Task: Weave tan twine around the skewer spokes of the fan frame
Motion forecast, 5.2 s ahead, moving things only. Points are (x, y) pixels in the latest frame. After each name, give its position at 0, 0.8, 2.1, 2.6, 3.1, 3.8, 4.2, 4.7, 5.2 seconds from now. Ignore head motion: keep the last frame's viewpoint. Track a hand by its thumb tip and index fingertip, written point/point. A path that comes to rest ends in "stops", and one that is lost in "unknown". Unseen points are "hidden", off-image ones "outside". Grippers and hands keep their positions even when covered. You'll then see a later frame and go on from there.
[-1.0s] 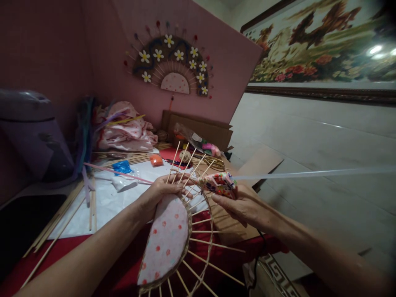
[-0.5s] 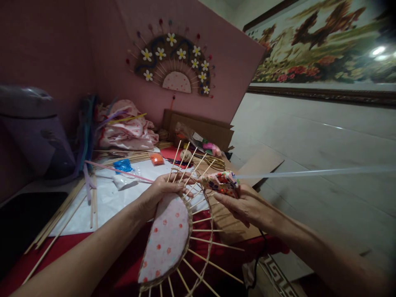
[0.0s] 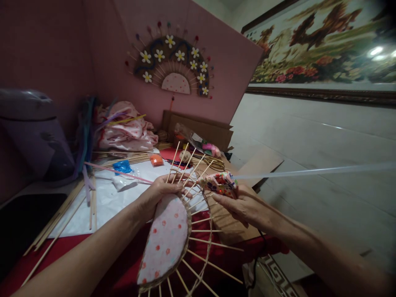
polka-dot fan frame with skewer spokes: (176, 234) (176, 234) (176, 234) (176, 234) (169, 230) (166, 232) (163, 233) (162, 239) (164, 242)
colorful patterned hot glue gun: (223, 184) (222, 184) (222, 185) (227, 181) (252, 173) (241, 189) stops
left hand: (187, 186)/(190, 179) (187, 186)/(190, 179) (187, 186)/(190, 178) (187, 185)/(190, 178) (180, 182)/(185, 175) (180, 183)/(187, 177) (176, 179)/(180, 173) (180, 188)/(185, 181) (182, 192)/(187, 185)
right hand: (215, 195)/(229, 210) (214, 194)/(228, 210) (215, 194)/(230, 209) (217, 192)/(235, 209) (244, 181)/(248, 186) (238, 165)/(237, 170) (217, 170)/(212, 168) (196, 187)/(192, 182) (195, 186)/(198, 189)

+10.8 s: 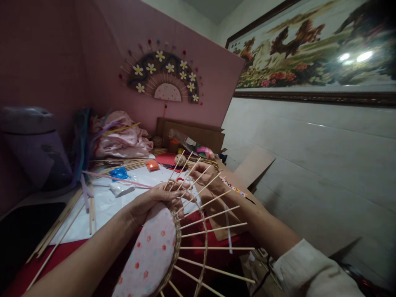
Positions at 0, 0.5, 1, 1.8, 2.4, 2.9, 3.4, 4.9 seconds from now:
colorful patterned hot glue gun: (228, 185) (228, 185) (228, 185) (228, 185) (228, 185) (228, 185) (229, 187) (200, 182)
tan twine strand: (188, 178) (186, 180) (185, 179) (190, 174) (182, 183) (181, 184) (187, 190) (183, 190)
right hand: (189, 171)/(193, 175) (181, 173)/(185, 176) unknown

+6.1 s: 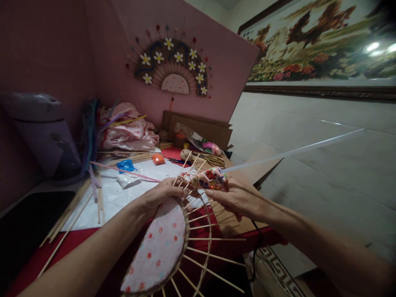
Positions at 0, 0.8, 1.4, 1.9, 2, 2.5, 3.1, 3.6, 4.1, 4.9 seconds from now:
colorful patterned hot glue gun: (210, 179) (213, 178) (210, 179) (211, 180) (211, 180) (212, 178) (242, 151) (238, 176) (230, 177) (238, 181)
right hand: (206, 192)/(223, 205) (208, 189)/(226, 202) (207, 192)/(221, 205) (209, 192)/(222, 206) (209, 193)/(222, 207) (208, 190)/(223, 203) (232, 163)/(231, 173) (240, 179)/(237, 177) (228, 174)/(226, 170) (190, 175)/(191, 175)

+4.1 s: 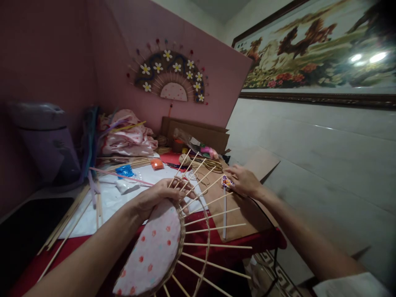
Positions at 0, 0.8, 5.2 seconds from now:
right hand: (226, 178)/(223, 175) (189, 180)/(189, 180) unknown

